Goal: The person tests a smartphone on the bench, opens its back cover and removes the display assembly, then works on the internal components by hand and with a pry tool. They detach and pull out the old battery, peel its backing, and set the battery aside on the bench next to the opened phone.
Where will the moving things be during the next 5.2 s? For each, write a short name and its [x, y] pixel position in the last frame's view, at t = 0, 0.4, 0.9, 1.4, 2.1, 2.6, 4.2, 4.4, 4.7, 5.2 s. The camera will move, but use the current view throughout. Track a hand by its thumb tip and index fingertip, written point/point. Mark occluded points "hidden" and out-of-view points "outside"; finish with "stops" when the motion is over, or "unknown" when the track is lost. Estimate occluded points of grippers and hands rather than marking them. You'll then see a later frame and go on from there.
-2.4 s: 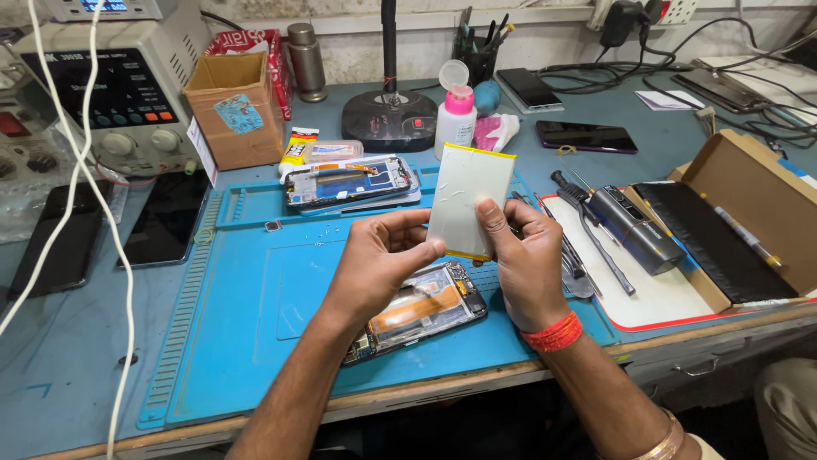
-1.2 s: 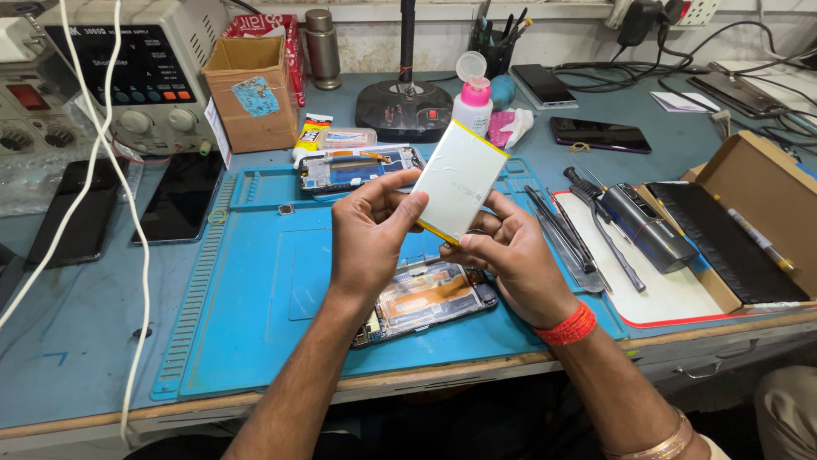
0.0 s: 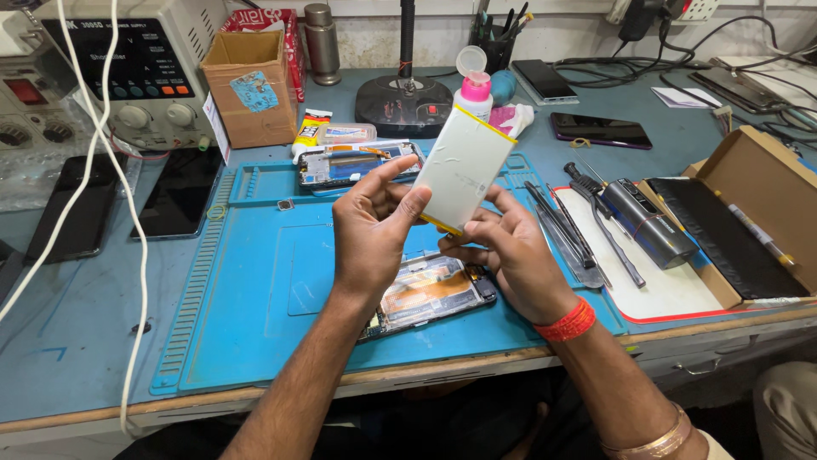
white phone battery with yellow edges: [465, 169] [469, 168] [469, 168] [470, 167] [466, 170] [449, 236] [459, 209] [456, 208] [433, 189] [418, 184]
left hand: [428, 191]/[418, 159] [434, 196]/[426, 165] [432, 195]/[429, 171] [432, 195]/[429, 171] [431, 197]/[427, 168] [425, 210]/[429, 198] unknown
right hand: [471, 224]/[463, 190] [469, 224]/[453, 208] [470, 224]/[453, 205] [467, 226]/[453, 204] [467, 227]/[453, 197] [467, 223]/[461, 208] [476, 210]/[469, 199] [472, 206]/[464, 198] [455, 190]/[444, 182] [442, 185]/[428, 179]

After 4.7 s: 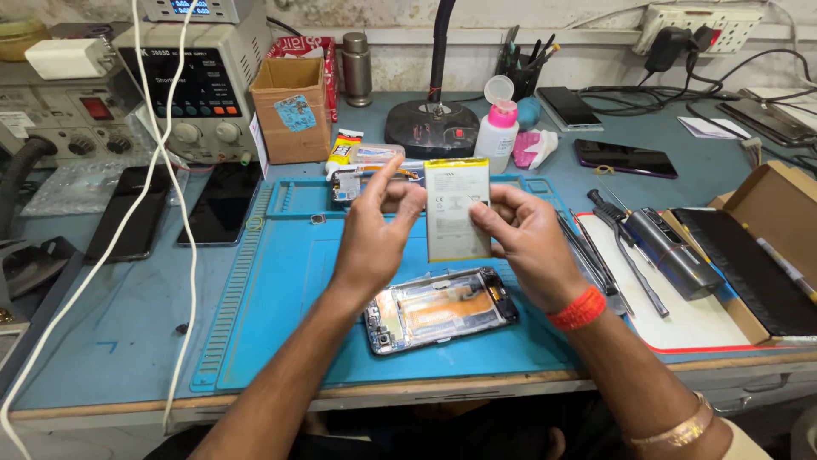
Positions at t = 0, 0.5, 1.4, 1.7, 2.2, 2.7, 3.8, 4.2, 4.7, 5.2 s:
white phone battery with yellow edges: [457, 210] [443, 204] [272, 198] stops
opened phone with orange flex cable: [439, 309] [439, 309] [439, 309] [439, 309] [439, 309] [422, 293] [429, 295] stops
blue-backed phone display assembly: [383, 180] [383, 180] [383, 180] [383, 180] [383, 180] [383, 180] [397, 185] [401, 184] [402, 182] [407, 178]
left hand: [419, 196]/[416, 174] [427, 211]/[433, 201] [264, 176]/[248, 155] [275, 189]/[254, 148] [361, 240]/[346, 188] [390, 337]/[395, 254] [402, 336]/[398, 258] [402, 336]/[389, 244] [402, 338]/[392, 257] [404, 338]/[392, 257]
right hand: [478, 211]/[466, 203] [465, 205]/[451, 199] [459, 210]/[450, 215] [463, 207]/[456, 212] [458, 213]/[456, 215] [451, 220]/[453, 222] [433, 205]/[433, 197] [441, 201]/[437, 185] [454, 222]/[452, 195] [445, 202]/[447, 195]

